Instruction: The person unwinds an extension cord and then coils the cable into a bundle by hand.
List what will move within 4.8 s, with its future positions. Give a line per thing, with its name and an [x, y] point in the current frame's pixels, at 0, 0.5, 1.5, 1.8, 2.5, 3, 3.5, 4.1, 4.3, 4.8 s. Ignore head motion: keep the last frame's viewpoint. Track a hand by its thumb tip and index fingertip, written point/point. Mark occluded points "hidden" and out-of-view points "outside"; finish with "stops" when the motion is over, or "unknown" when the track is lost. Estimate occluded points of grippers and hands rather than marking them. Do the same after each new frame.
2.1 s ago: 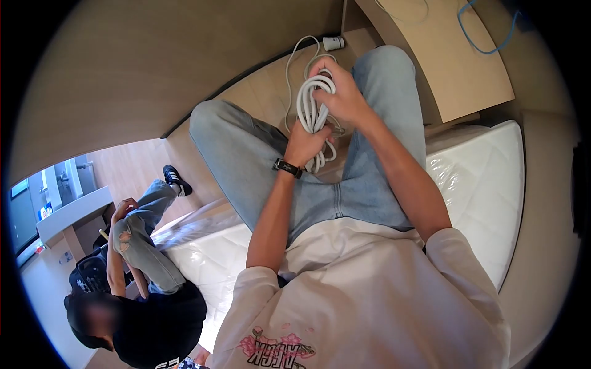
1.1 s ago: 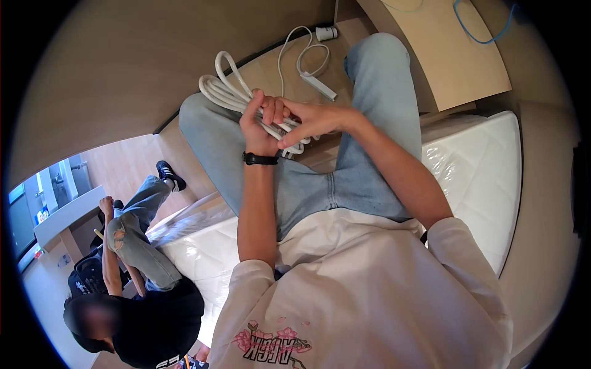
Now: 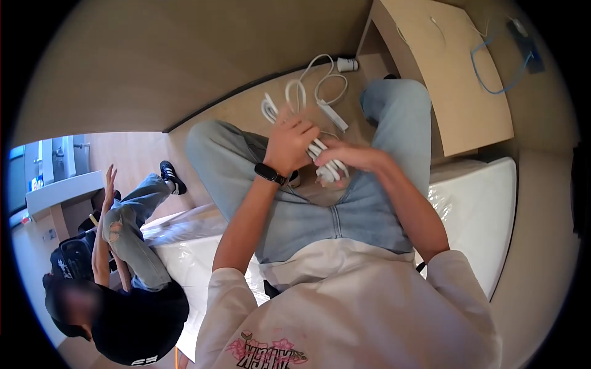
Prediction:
white extension cord: [305, 138] [268, 120] [330, 137] [328, 129] [281, 124] [278, 126] [273, 135] [291, 136] [301, 129] [291, 126]
left hand: [312, 145]/[313, 132] [289, 114]/[282, 120] [342, 147]/[334, 130] [344, 140]/[337, 129] [296, 112]/[297, 114] [292, 114]/[285, 110] [262, 112]/[262, 115] [299, 115]/[294, 121] [308, 123]/[308, 123] [288, 112]/[291, 112]
right hand: [315, 153]/[316, 163] [318, 115]/[311, 111] [341, 105]/[331, 114] [349, 93]/[329, 95] [304, 168]/[301, 137] [308, 159]/[306, 135] [329, 116]/[332, 118] [308, 178]/[299, 159] [297, 179]/[289, 144] [300, 158]/[294, 117]

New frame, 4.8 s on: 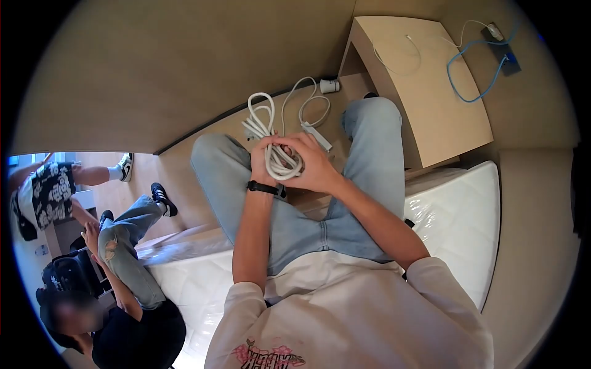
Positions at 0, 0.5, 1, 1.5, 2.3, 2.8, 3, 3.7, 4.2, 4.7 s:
white extension cord: [275, 149] [295, 163] [322, 136] [315, 140] [273, 147] [297, 151] [304, 155] [297, 153] [309, 161] [312, 162]
left hand: [273, 136]/[275, 137] [287, 142]/[301, 142] [292, 134]/[290, 125] [324, 161]/[317, 140] [280, 134]/[279, 137] [295, 134]/[311, 149] [301, 139]/[319, 142] [304, 144]/[312, 144] [324, 161]/[322, 169] [307, 146]/[331, 151]
right hand: [285, 179]/[278, 141] [295, 178]/[278, 150] [306, 135]/[313, 127] [301, 144]/[305, 126] [315, 142]/[321, 138] [310, 140]/[316, 138] [302, 156]/[315, 159] [306, 137]/[316, 115] [312, 125]/[316, 110] [331, 116]/[342, 100]

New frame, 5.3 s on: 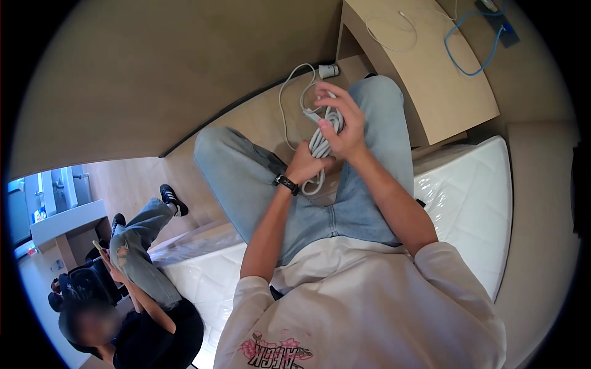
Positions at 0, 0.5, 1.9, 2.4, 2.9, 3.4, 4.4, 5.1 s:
white extension cord: [321, 143] [313, 138] [266, 142] [264, 142] [260, 145] [290, 147] [320, 111] [237, 138]
left hand: [333, 160]/[330, 157] [321, 143]/[314, 135] [270, 130]/[272, 131] [262, 128]/[267, 131] [248, 132]/[255, 128] [293, 149]/[307, 146] [326, 143]/[311, 125] [246, 133]/[238, 122]
right hand: [321, 120]/[322, 100] [316, 107]/[291, 121] [294, 137]/[293, 129] [303, 165]/[291, 131] [296, 176]/[284, 139] [294, 156]/[280, 142] [301, 121]/[308, 106] [309, 143]/[313, 150]

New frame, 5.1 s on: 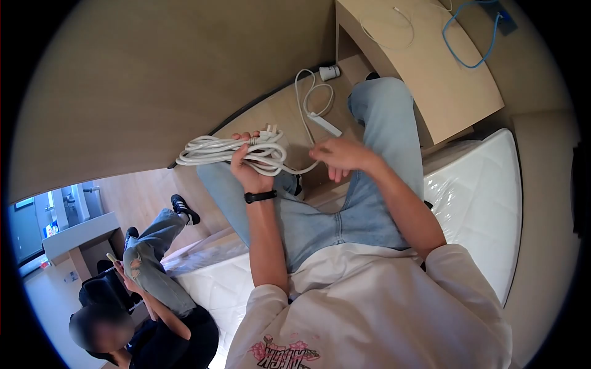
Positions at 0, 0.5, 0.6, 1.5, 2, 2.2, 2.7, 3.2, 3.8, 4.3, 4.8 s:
white extension cord: [238, 152] [274, 145] [292, 147] [319, 140] [323, 139] [326, 139] [293, 144] [285, 138] [310, 132] [305, 135] [304, 138]
left hand: [247, 147]/[238, 136] [280, 157]/[283, 137] [307, 166]/[308, 144] [315, 160]/[304, 133] [325, 155]/[306, 129] [336, 160]/[317, 130] [309, 145]/[301, 142] [299, 143]/[292, 141] [307, 149]/[296, 136] [300, 154]/[291, 142] [302, 156]/[294, 137]
right hand: [310, 152]/[315, 158] [308, 125]/[307, 109] [313, 118]/[314, 101] [325, 118]/[321, 105] [328, 121]/[323, 105] [331, 117]/[328, 102] [318, 117]/[313, 104] [316, 115]/[318, 117] [327, 105]/[315, 108] [322, 116]/[314, 115] [324, 116]/[316, 112]

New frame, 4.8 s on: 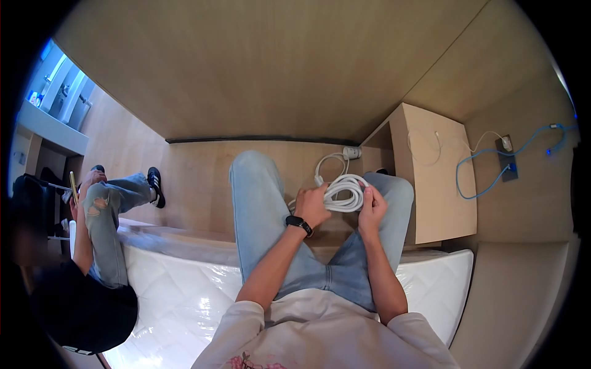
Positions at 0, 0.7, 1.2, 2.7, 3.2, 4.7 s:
white extension cord: [339, 196] [307, 184] [300, 182] [318, 199] [341, 210] [346, 204]
left hand: [326, 208]/[328, 190] [321, 189]/[319, 180] [299, 172]/[299, 170] [325, 194]/[338, 185] [346, 225]/[350, 214] [340, 202]/[339, 192]
right hand: [366, 189]/[361, 182] [332, 200]/[332, 188] [332, 211]/[337, 188] [353, 202]/[351, 199] [363, 191]/[365, 184] [378, 192]/[377, 184]

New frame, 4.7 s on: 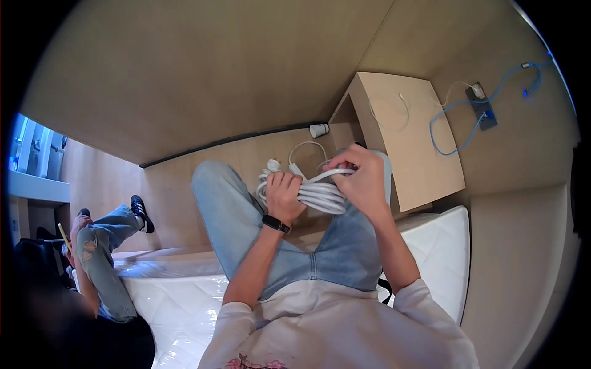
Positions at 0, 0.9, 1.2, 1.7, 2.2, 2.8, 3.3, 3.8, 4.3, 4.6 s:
white extension cord: [307, 192] [306, 185] [303, 184] [285, 181] [276, 177] [283, 185] [283, 189] [283, 187] [270, 186] [264, 186]
left hand: [305, 189]/[300, 181] [307, 186]/[295, 181] [307, 187]/[292, 182] [286, 178]/[271, 178] [288, 177]/[279, 169] [285, 174]/[290, 176] [291, 177]/[289, 177] [291, 184]/[285, 174] [270, 182]/[274, 167] [266, 179]/[265, 167]
right hand: [336, 173]/[332, 165] [335, 189]/[334, 177] [334, 190]/[330, 178] [311, 124]/[302, 119] [303, 184]/[299, 195] [299, 192]/[293, 178] [295, 197]/[290, 189] [371, 28]/[365, 10] [311, 212]/[305, 200] [309, 217]/[314, 213]

